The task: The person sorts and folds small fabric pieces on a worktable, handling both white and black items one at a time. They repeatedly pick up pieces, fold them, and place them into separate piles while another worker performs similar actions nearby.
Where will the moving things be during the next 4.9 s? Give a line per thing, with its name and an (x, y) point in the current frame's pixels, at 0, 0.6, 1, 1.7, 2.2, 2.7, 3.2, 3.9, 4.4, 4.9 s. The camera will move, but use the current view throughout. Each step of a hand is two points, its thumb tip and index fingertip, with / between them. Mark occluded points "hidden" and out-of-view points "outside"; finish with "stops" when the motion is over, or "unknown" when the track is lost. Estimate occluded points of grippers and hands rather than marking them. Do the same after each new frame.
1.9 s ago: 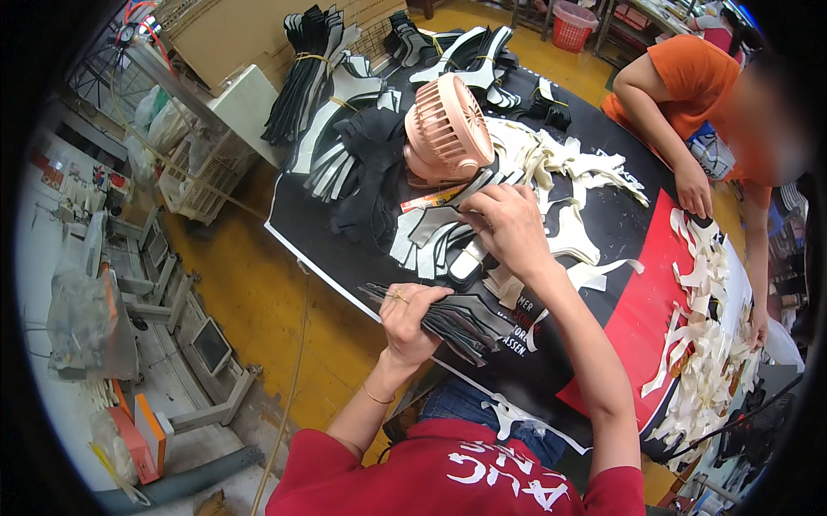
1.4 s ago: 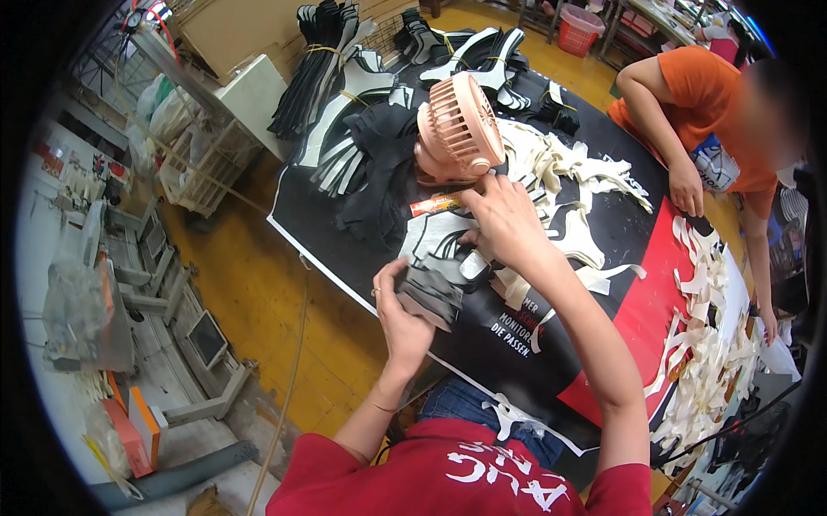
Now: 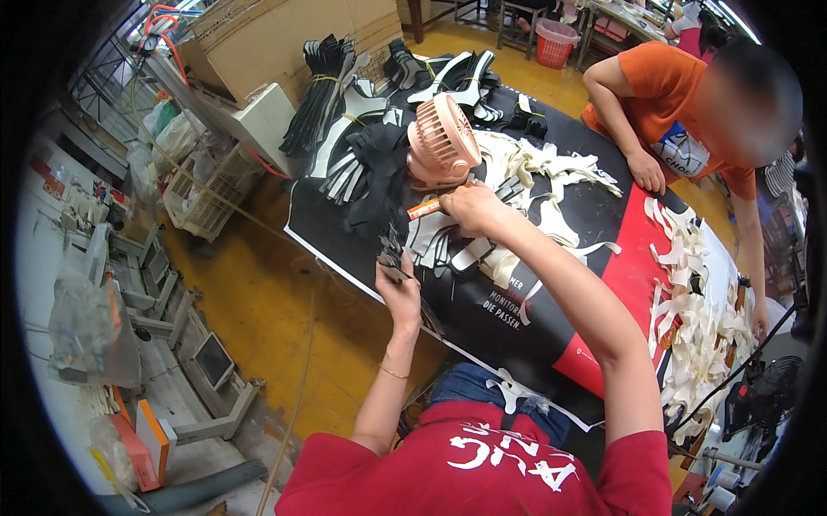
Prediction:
stack of grey-and-black fabric pieces: (398, 261) (394, 287) (464, 301) (561, 307) (554, 308) (528, 355) (385, 314) (448, 322) (576, 352) (589, 299)
stack of white black-edged fabric pieces: (434, 232) (435, 224) (494, 232) (596, 302) (610, 305) hidden hidden hidden hidden hidden
single white black-edged fabric piece: hidden hidden hidden (436, 239) (436, 239) (436, 239) (441, 240) (498, 255) hidden hidden
left hand: (404, 252)/(403, 254) (399, 266)/(403, 257) (481, 282)/(498, 271) (592, 303)/(583, 302) (575, 308)/(580, 312) (566, 369)/(552, 306) (412, 297)/(409, 283) (487, 291)/(471, 278) (599, 360)/(613, 344) (608, 314)/(616, 289)
right hand: (463, 233)/(458, 214) (463, 224)/(459, 207) (534, 258)/(536, 225) (595, 332)/(593, 326) (611, 338)/(616, 325) (549, 366)/(553, 313) (475, 240)/(457, 220) (509, 261)/(508, 238) (622, 401)/(654, 321) (653, 337)/(660, 325)

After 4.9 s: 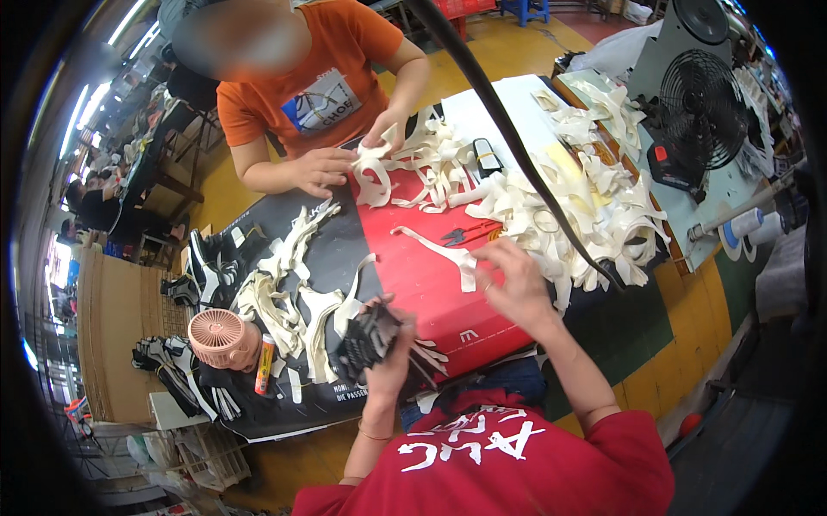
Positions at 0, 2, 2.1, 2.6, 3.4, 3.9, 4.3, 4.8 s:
stack of grey-and-black fabric pieces: (372, 338) (349, 340) (398, 355) (437, 343) (305, 430) (275, 446) (261, 406) (265, 404)
yellow rubber band: hidden (475, 331) (470, 338) (440, 379) (333, 416) (304, 434) hidden hidden
stack of black fabric pieces: (229, 389) (229, 389) (229, 389) (229, 389) (229, 389) (230, 365) (194, 413) (242, 418)
left hand: (407, 321)/(388, 301) (406, 338)/(376, 314) (435, 348)/(401, 316) (461, 357)/(450, 330) (251, 396)/(247, 392) (257, 362)/(216, 376) (208, 414)/(198, 412) (251, 418)/(242, 413)
right hand: (471, 283)/(471, 262) (484, 289)/(487, 282) (532, 261)/(528, 270) (451, 413)/(394, 311) (344, 417)/(316, 381) (309, 433)/(286, 401) (276, 385)/(271, 358) (277, 368)/(262, 349)

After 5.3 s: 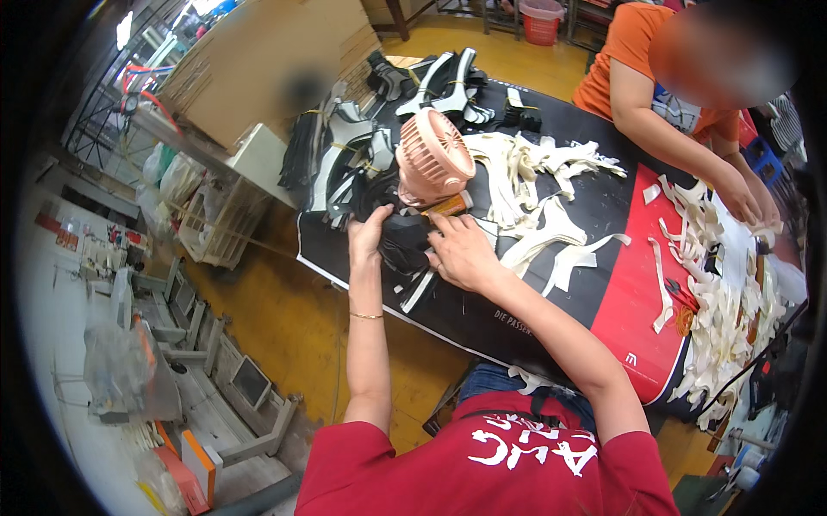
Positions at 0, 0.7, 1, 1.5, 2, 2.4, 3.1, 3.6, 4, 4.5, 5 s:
stack of black fabric pieces: (390, 226) (272, 279) (423, 276) (624, 309) (649, 322) (649, 328) (629, 320) (618, 331) (558, 283) (604, 314) (569, 306)
orange tube: (448, 205) (397, 212) (405, 211) (422, 209) stops
long cream fabric strip: (663, 286) (663, 286) (663, 286) (700, 284) (688, 296) stops
left hand: (388, 206)/(375, 200) (245, 253)/(260, 231) (401, 267)/(431, 237) (616, 309)/(614, 291) (621, 348)/(630, 282) (623, 352)/(611, 282) (609, 354)/(610, 341) (587, 302)/(608, 315) (478, 242)/(516, 223) (568, 310)/(574, 271) (516, 291)/(537, 254)
right hand: (422, 258)/(435, 239) (402, 279)/(396, 225) (522, 277)/(542, 236) (664, 304)/(671, 292) (662, 340)/(637, 317) (639, 343)/(642, 315) (620, 350)/(636, 329) (631, 373)/(644, 366) (656, 344)/(677, 333) (595, 352)/(613, 338) (639, 332)/(653, 324)

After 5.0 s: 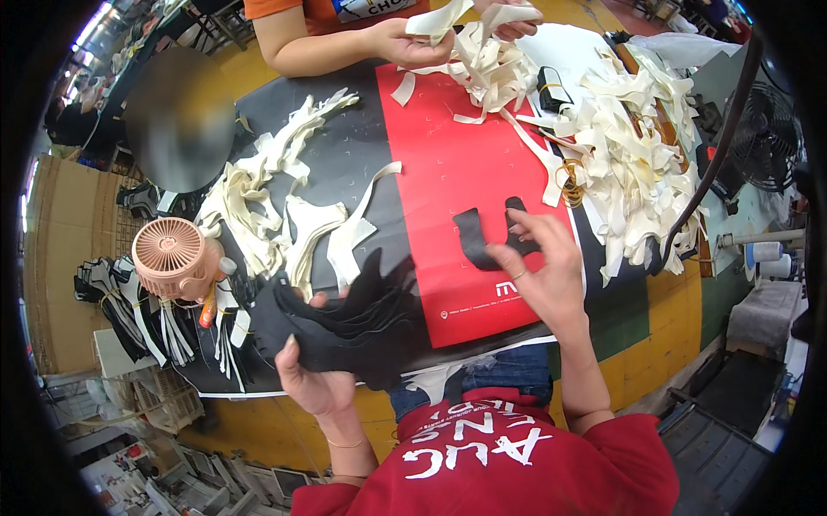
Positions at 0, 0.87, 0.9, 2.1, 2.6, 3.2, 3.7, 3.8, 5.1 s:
stack of black fabric pieces: (339, 325) (380, 331) (376, 331) (410, 336) (436, 302) (266, 349) (361, 307) (377, 304) (330, 330)
black fabric piece: (495, 240) (481, 276) (472, 286) (582, 294) (582, 294) (480, 290) (442, 316) stops
left hand: (284, 347)/(287, 286) (353, 332)/(381, 287) (368, 337)/(396, 292) (455, 319)/(435, 279) (442, 329)/(385, 257) (246, 372)/(243, 312) (406, 323)/(425, 284) (424, 318)/(439, 286) (325, 341)/(340, 287)
right hand: (493, 255)/(506, 231) (489, 268)/(493, 248) (494, 265)/(496, 247) (400, 402)/(373, 396) (440, 315)/(421, 292) (481, 316)/(483, 271) (483, 307)/(491, 279) (447, 338)/(458, 299) (488, 262)/(490, 237)

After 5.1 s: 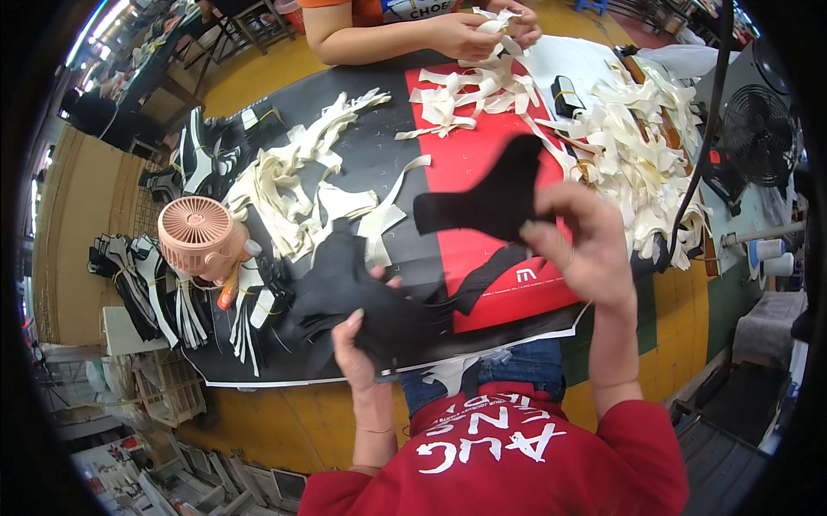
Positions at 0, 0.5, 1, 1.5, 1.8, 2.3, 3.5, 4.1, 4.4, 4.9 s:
stack of black fabric pieces: (355, 310) (303, 339) (401, 304) (398, 302) (399, 304) (392, 307) (325, 324) (327, 335) (323, 327) (344, 330)
black fabric piece: (491, 200) (454, 206) (485, 199) (485, 199) (485, 199) (485, 199) (485, 199) (485, 199) (485, 199) (443, 184)
black fabric piece: hidden hidden hidden hidden hidden (452, 360) (596, 249) (520, 254) (507, 256) (519, 252)
left hand: (351, 318)/(367, 270) (282, 371)/(303, 301) (423, 336)/(444, 280) (437, 323)/(441, 274) (450, 335)/(444, 292) (408, 345)/(432, 291) (270, 323)/(273, 288) (269, 342)/(269, 296) (271, 335)/(276, 290) (300, 339)/(320, 309)
right hand: (515, 236)/(517, 214) (460, 231)/(459, 206) (488, 241)/(489, 213) (518, 239)/(520, 220) (439, 330)/(458, 293) (442, 343)/(452, 330) (600, 259)/(616, 216) (542, 254)/(574, 234) (533, 254)/(543, 231) (449, 225)/(452, 193)

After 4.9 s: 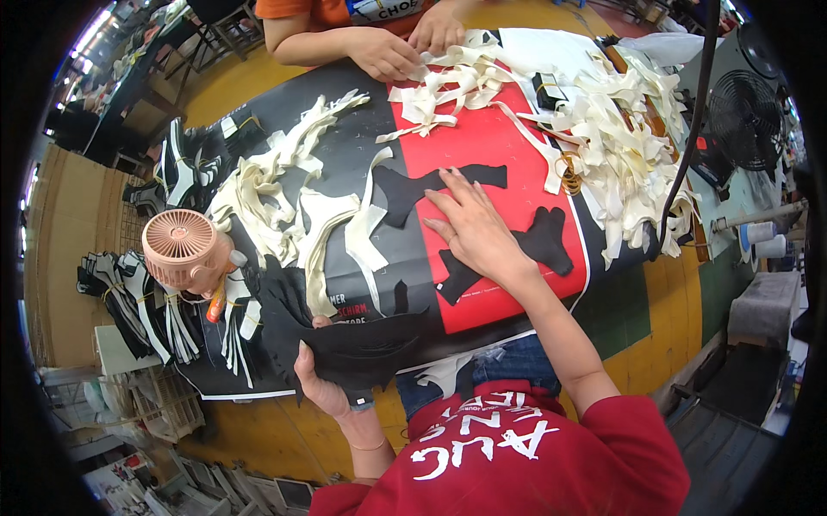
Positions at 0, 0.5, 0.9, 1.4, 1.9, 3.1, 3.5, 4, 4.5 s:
stack of black fabric pieces: (333, 338) (393, 308) (399, 307) (330, 325) (369, 314) (397, 309) (285, 329) (367, 310) (365, 311)
black fabric piece: (426, 183) (412, 193) (412, 193) (412, 193) hidden hidden hidden hidden hidden
black fabric piece: hidden hidden hidden (506, 172) (441, 183) stops
black fabric piece: hidden hidden hidden hidden hidden (448, 346) (544, 240) (484, 226) (484, 226)
left hand: (290, 349)/(308, 318) (418, 338)/(433, 297) (434, 338)/(435, 312) (357, 342)/(361, 296) (402, 337)/(404, 282) (394, 331)/(423, 303) (255, 340)/(272, 311) (408, 336)/(421, 309) (405, 330)/(406, 296)
right hand: (434, 225)/(436, 192) (484, 297)/(484, 260) (449, 329)/(464, 301) (524, 201)/(531, 205) (418, 240)/(422, 209) (464, 336)/(459, 337) (543, 246)/(565, 223) (427, 338)/(421, 286) (432, 296)/(447, 271)

